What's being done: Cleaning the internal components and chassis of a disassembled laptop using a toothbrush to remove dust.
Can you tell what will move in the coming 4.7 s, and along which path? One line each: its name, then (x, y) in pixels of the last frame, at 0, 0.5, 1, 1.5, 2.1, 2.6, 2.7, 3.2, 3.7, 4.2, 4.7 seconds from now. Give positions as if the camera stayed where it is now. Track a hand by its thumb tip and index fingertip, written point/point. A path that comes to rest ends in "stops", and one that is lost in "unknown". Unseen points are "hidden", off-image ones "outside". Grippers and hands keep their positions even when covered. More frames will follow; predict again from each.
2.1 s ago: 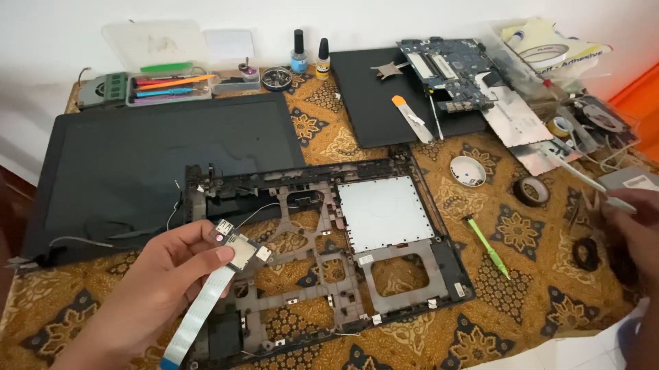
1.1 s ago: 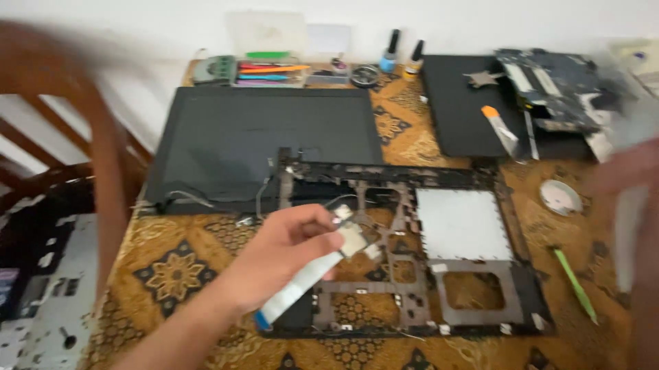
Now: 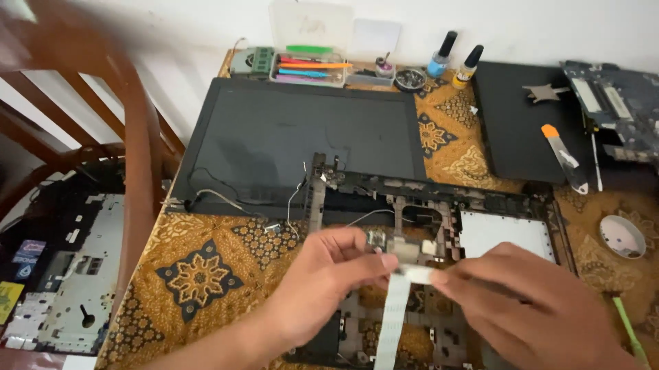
small USB circuit board with ribbon cable: (405, 252) (402, 251) (401, 257) (418, 291) (413, 314) (416, 315) (417, 316) (416, 313) (417, 315) (420, 305) (415, 306)
white toothbrush: (453, 282) (442, 285) (462, 269) (458, 287) (466, 314) (488, 302) (489, 303) (497, 295) (494, 301) (483, 291) (482, 285)
left hand: (394, 259)/(364, 271) (392, 254)/(365, 274) (392, 255)/(365, 274) (410, 287)/(402, 291) (406, 304)/(387, 314) (410, 302)/(392, 316) (409, 302)/(393, 316) (409, 299)/(395, 314) (411, 301)/(396, 316) (418, 314)/(401, 308) (414, 316)/(401, 305)
right hand: (459, 309)/(432, 271) (433, 319)/(409, 269) (465, 289)/(445, 262) (492, 298)/(455, 275) (489, 325)/(454, 305) (484, 332)/(450, 312) (487, 335)/(452, 314) (488, 332)/(455, 294) (477, 326)/(451, 299) (455, 326)/(438, 284) (478, 335)/(451, 287)

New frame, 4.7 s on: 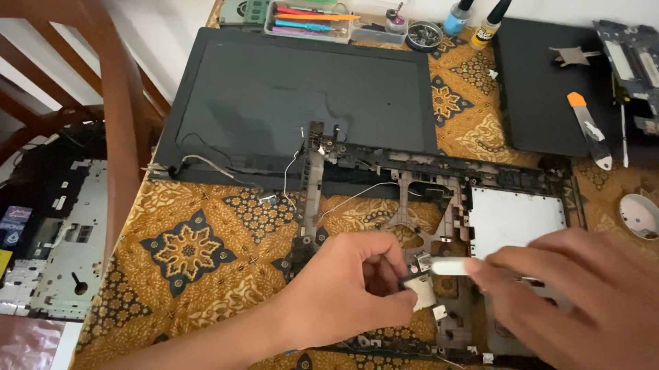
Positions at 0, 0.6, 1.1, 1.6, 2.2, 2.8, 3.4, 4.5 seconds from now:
small USB circuit board with ribbon cable: (420, 292) (420, 295) (420, 293) (422, 297) (422, 309) (422, 307) (420, 313) (416, 316)
white toothbrush: (494, 271) (487, 284) (499, 273) (497, 280) (503, 267) (496, 271) (510, 270) (471, 287)
left hand: (419, 303)/(405, 291) (417, 305)/(401, 293) (418, 299)/(399, 289) (418, 302)/(400, 292) (418, 317)/(404, 306) (409, 303)/(415, 301) (411, 306)/(421, 309) (410, 309)/(412, 318)
right hand: (486, 323)/(461, 272) (465, 329)/(439, 271) (489, 329)/(462, 265) (453, 339)/(440, 259) (479, 279)/(451, 264) (533, 289)/(493, 259) (502, 295)/(465, 267) (509, 319)/(476, 277)

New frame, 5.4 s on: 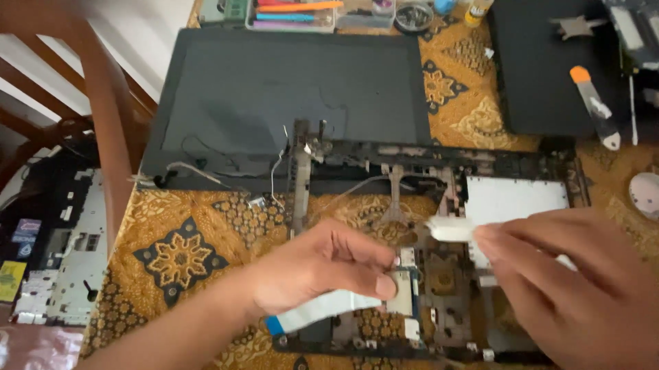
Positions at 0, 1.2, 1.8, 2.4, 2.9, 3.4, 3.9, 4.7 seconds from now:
small USB circuit board with ribbon cable: (402, 292) (401, 298) (401, 295) (388, 254) (374, 234) (375, 241) (368, 237) (345, 291)
white toothbrush: (472, 232) (468, 246) (448, 261) (459, 269) (465, 253) (439, 261) (436, 232) (489, 266)
left hand: (391, 289)/(400, 295) (393, 296)/(398, 305) (391, 297)/(397, 305) (380, 263)/(374, 256) (370, 241)/(348, 240) (374, 249)/(347, 245) (371, 247)/(336, 246) (321, 300)/(305, 298)
right hand: (491, 269)/(476, 235) (474, 252)/(464, 240) (457, 266)/(448, 255) (477, 277)/(464, 264) (473, 260)/(464, 243) (458, 267)/(449, 260) (451, 244)/(439, 235) (499, 295)/(501, 291)

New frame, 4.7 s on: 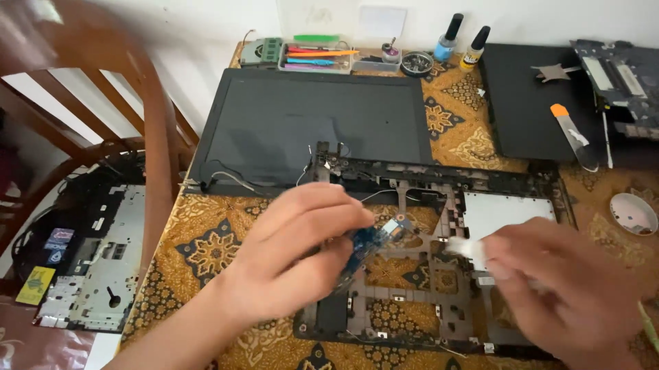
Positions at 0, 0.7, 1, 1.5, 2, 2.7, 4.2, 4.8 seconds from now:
small USB circuit board with ribbon cable: (369, 241) (380, 247) (380, 248) (380, 257) (372, 241) (395, 245) (411, 259) (412, 266)
white toothbrush: (481, 250) (443, 254) (444, 256) (439, 255) (453, 264) (443, 233) (472, 228) (446, 256)
left hand: (352, 246)/(340, 246) (372, 262)/(354, 260) (379, 264)/(353, 261) (371, 254)/(353, 266) (368, 246)/(340, 258) (382, 261)/(358, 279) (392, 271)/(409, 230) (400, 278)/(409, 235)
right hand: (489, 272)/(491, 270) (466, 284)/(450, 251) (467, 284)/(450, 250) (463, 287)/(453, 253) (482, 294)/(461, 259) (469, 281)/(454, 242) (479, 238)/(445, 205) (456, 272)/(437, 259)

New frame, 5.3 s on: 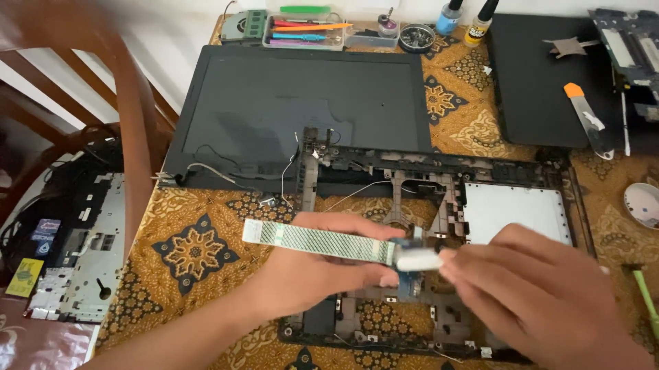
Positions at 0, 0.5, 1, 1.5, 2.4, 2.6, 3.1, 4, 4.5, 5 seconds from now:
small USB circuit board with ribbon cable: (408, 273) (410, 258) (410, 257) (402, 252) (399, 250) (398, 251) (400, 260) (401, 272) stops
white toothbrush: (438, 260) (437, 269) (439, 269) (447, 282) (454, 280) (468, 246) (440, 275) (457, 252) (433, 249) (427, 263)
left hand: (393, 282)/(402, 238) (395, 283)/(405, 239) (395, 281)/(404, 241) (392, 270)/(396, 234) (390, 268)/(387, 236) (388, 268)/(384, 237) (392, 279)/(386, 248) (392, 290)/(391, 257) (393, 289)/(392, 257) (387, 291)/(394, 244)
right hand: (453, 290)/(446, 262) (455, 292)/(444, 265) (457, 285)/(446, 263) (468, 291)/(446, 273) (473, 281)/(461, 285) (480, 263)/(468, 259) (468, 273)/(453, 271) (470, 266)/(456, 254) (444, 270)/(433, 276) (439, 280)/(429, 266)

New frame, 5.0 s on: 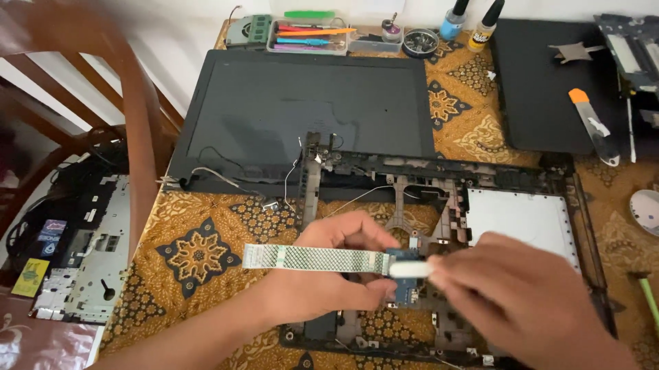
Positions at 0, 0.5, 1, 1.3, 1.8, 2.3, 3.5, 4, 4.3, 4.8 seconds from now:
small USB circuit board with ribbon cable: (403, 281) (406, 281) (407, 281) (408, 276) (417, 294) (439, 312) (419, 292) (384, 241) (367, 247) (360, 253)
white toothbrush: (429, 270) (441, 263) (444, 265) (492, 254) (503, 341) (506, 350) (448, 277) outside (624, 331) outside
left hand: (389, 299)/(397, 252) (396, 297)/(401, 260) (396, 293)/(398, 257) (398, 291)/(405, 251) (392, 290)/(404, 276) (401, 325)/(425, 304) (403, 309)/(406, 259) (366, 261)/(379, 217) (354, 259)/(366, 219) (345, 263)/(365, 222)
right hand: (442, 288)/(432, 274) (454, 282)/(442, 251) (461, 291)/(452, 266) (473, 267)/(467, 238) (463, 317)/(445, 277) (468, 327)/(449, 289) (451, 278)/(444, 286) outside (655, 348)/(626, 319) outside

